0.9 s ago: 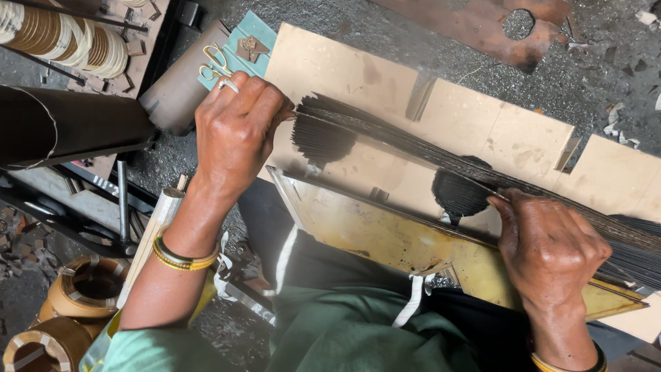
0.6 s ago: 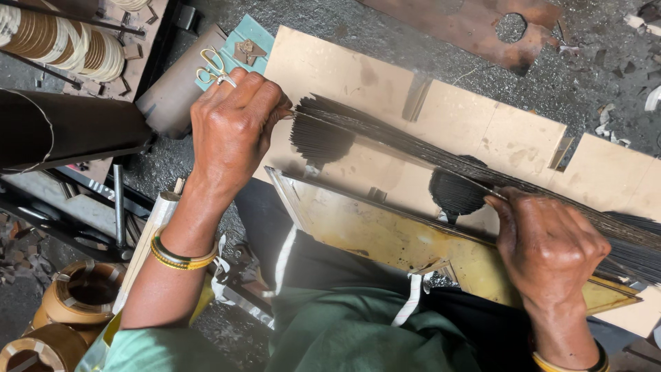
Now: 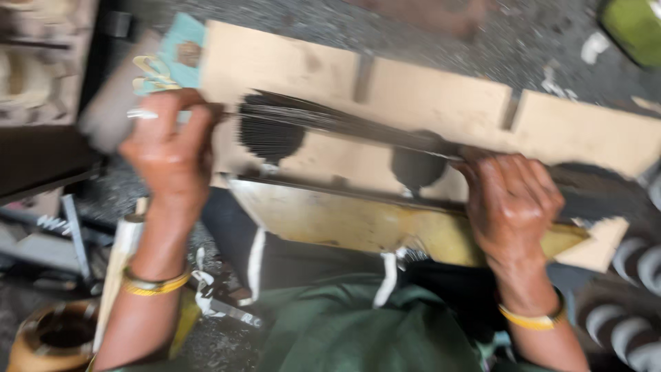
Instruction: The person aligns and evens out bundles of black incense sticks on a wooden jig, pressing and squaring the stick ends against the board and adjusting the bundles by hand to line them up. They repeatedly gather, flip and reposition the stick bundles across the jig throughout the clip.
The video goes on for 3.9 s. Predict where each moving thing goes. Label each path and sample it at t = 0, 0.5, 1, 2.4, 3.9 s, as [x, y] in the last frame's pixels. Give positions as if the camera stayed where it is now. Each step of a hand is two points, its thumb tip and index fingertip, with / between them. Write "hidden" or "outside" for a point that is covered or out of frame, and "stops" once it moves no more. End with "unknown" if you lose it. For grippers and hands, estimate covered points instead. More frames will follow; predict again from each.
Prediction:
thin dark metal lamination strip: [356, 141] [376, 141] [382, 142] [406, 142] hidden
left hand: [213, 116]/[209, 120] [226, 134]/[223, 126] [237, 128]/[235, 124] [403, 148]/[406, 134] [372, 145]/[409, 80]
right hand: [459, 161]/[470, 160] [473, 158]/[482, 160] [484, 164]/[487, 161] [474, 161]/[493, 144] [459, 181]/[477, 136]

